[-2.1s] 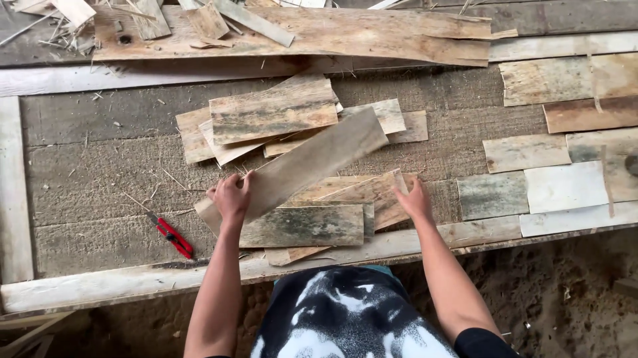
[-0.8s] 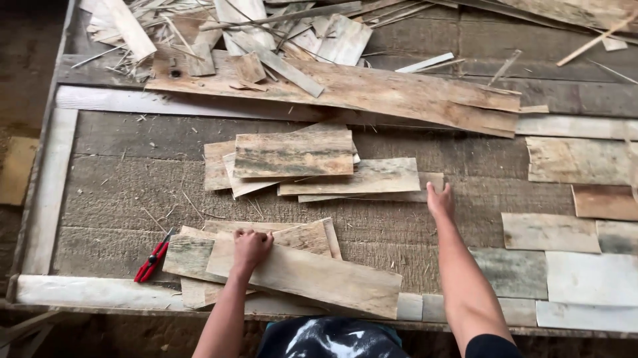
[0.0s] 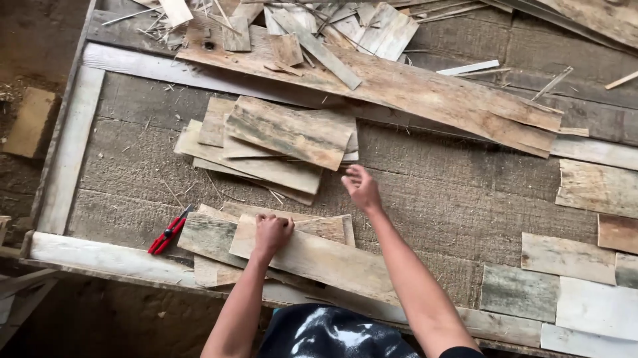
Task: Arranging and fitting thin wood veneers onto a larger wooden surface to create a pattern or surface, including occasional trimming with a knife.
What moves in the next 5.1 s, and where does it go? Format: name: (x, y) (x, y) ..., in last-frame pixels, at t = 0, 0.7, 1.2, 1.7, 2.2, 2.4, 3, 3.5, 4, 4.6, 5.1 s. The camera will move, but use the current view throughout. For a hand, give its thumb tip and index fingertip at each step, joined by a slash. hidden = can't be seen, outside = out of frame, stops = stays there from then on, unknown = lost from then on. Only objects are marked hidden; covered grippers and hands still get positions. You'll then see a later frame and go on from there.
long pale veneer strip: (317, 260) (328, 232) (366, 258) (418, 267) (458, 264) (460, 265) (452, 240) (451, 248) (453, 238) (441, 230) (437, 230)
stack of veneer offcuts with a dark-streaked top sheet: (274, 144) (254, 141) stops
left hand: (291, 221)/(288, 229) (288, 204)/(286, 215) (328, 225)/(320, 225) (360, 230)/(360, 216) (362, 228)/(355, 218) (365, 233)/(361, 225) (433, 270)/(456, 258) (459, 244)/(465, 236) (465, 268)/(473, 223) (433, 250)/(449, 212) (430, 250)/(446, 213)
right hand: (341, 177)/(349, 165) (406, 185)/(411, 181) (468, 273)/(471, 270) (523, 286)/(523, 281) (563, 269)/(563, 264) (561, 267)/(560, 263) (540, 263)/(543, 255) (558, 265)/(544, 265) (538, 261)/(538, 256) (531, 265)/(535, 247) (529, 258)/(531, 242)

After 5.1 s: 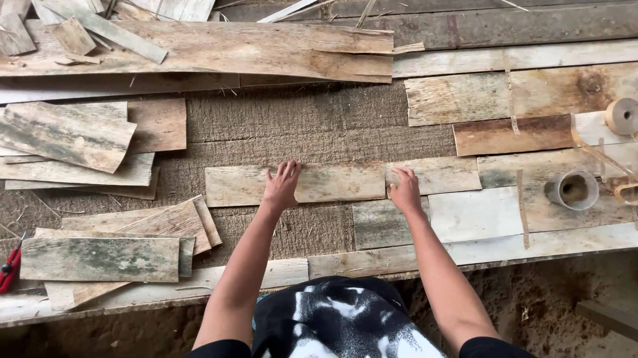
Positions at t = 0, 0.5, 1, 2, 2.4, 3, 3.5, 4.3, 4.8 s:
long pale veneer strip: (296, 184) (301, 182) (295, 188) (303, 148) (292, 184) (283, 184) (287, 186) stops
stack of veneer offcuts with a green-stained top sheet: (108, 255) (108, 255) (108, 255) (82, 258) (73, 261) stops
left hand: (295, 206)/(300, 164) (299, 203)/(305, 162) (289, 212)/(292, 170) (178, 226)/(167, 203) (190, 197)/(177, 188) (287, 207)/(286, 166) (292, 208)/(288, 167) stops
right hand: (392, 186)/(391, 170) (384, 180)/(388, 166) (375, 176)/(382, 170) (397, 171)/(398, 167) (380, 178)/(382, 168) (401, 193)/(401, 178) (414, 191)/(406, 161) (410, 195)/(405, 159) (437, 177)/(452, 162)

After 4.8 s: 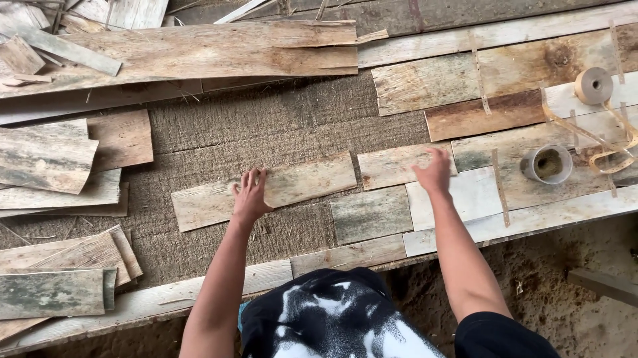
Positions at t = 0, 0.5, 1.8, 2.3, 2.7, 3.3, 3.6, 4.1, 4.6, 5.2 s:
left hand: (273, 212)/(264, 172) (274, 211)/(266, 171) (274, 212)/(270, 172) (274, 212)/(271, 172) (276, 213)/(271, 172) (278, 217)/(271, 174) (278, 226)/(277, 209) (275, 291)/(277, 296) (270, 326)/(266, 323) (289, 313)/(290, 310)
right hand: (412, 168)/(426, 151) (422, 178)/(450, 161) (360, 178)/(358, 169) (362, 179)/(360, 172) (362, 182)/(359, 174) (369, 181)/(368, 162) (360, 199)/(360, 183) (357, 246)/(357, 242) (383, 306)/(384, 313) (429, 300)/(423, 311)

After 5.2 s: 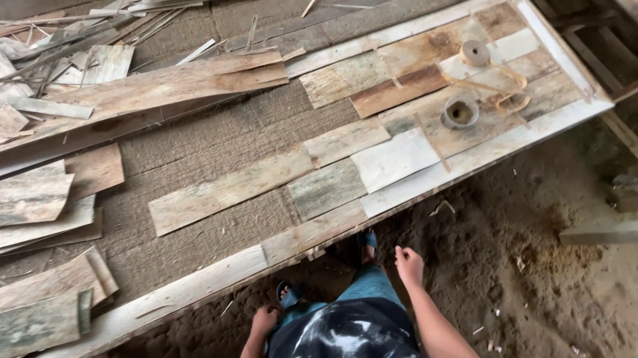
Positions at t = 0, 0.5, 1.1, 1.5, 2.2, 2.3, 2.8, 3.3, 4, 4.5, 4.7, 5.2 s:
left hand: (277, 309)/(279, 308) (330, 271)/(328, 274) (339, 274)/(341, 276) (338, 245)/(339, 250) (331, 198)/(332, 200) (333, 190)/(333, 193) (373, 137)/(368, 124) (384, 137)/(371, 119) (384, 140)/(370, 118) (384, 141)/(372, 119) (384, 141)/(375, 119) (363, 150)/(350, 125)
right hand: (397, 247)/(396, 260) (395, 155)/(391, 144) (386, 153)/(381, 139) (389, 146)/(384, 131) (387, 123)/(376, 111) (387, 124)/(377, 111) (386, 128)/(377, 112) (386, 131)/(376, 110) stops

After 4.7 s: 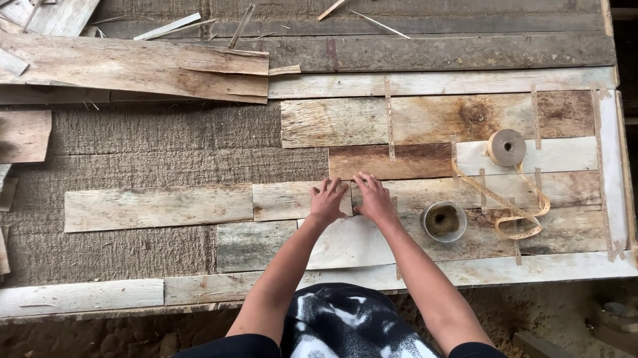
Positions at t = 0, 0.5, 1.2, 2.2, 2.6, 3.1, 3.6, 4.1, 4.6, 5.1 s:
left hand: (345, 219)/(347, 188) (316, 220)/(315, 184) (310, 221)/(310, 183) (305, 218)/(305, 190) (268, 213)/(263, 192) (266, 213)/(249, 185) (258, 218)/(252, 189) (242, 221)/(237, 186) (215, 233)/(212, 185) (211, 232)/(214, 187)
right hand: (354, 211)/(354, 179) (355, 211)/(355, 179) (355, 211)/(355, 179) (353, 211)/(355, 180) (354, 211)/(348, 184) (350, 212)/(345, 188) (343, 214)/(345, 188) (340, 219)/(345, 187) (296, 222)/(295, 189) (292, 222)/(289, 189)

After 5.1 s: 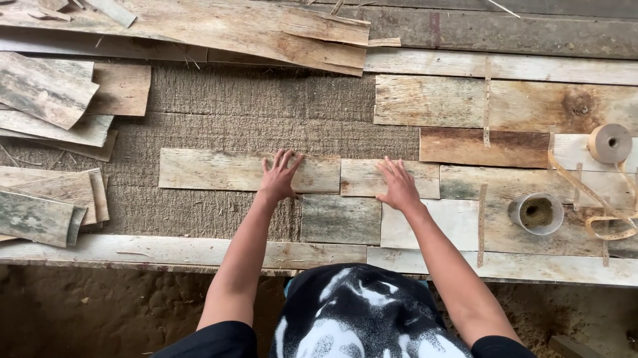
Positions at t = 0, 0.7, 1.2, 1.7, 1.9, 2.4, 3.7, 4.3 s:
left hand: (295, 202)/(302, 157) (293, 198)/(302, 158) (310, 195)/(309, 171) (320, 260)/(326, 257) (317, 275)/(324, 275) (326, 296)/(328, 292) (414, 282)/(402, 290) (529, 215)/(509, 208)
right hand: (377, 199)/(376, 166) (376, 198)/(377, 165) (382, 199)/(387, 170) (420, 222)/(426, 204) (419, 231)/(426, 211) (427, 261)/(431, 252) (589, 186)/(609, 167) (601, 165)/(601, 153)

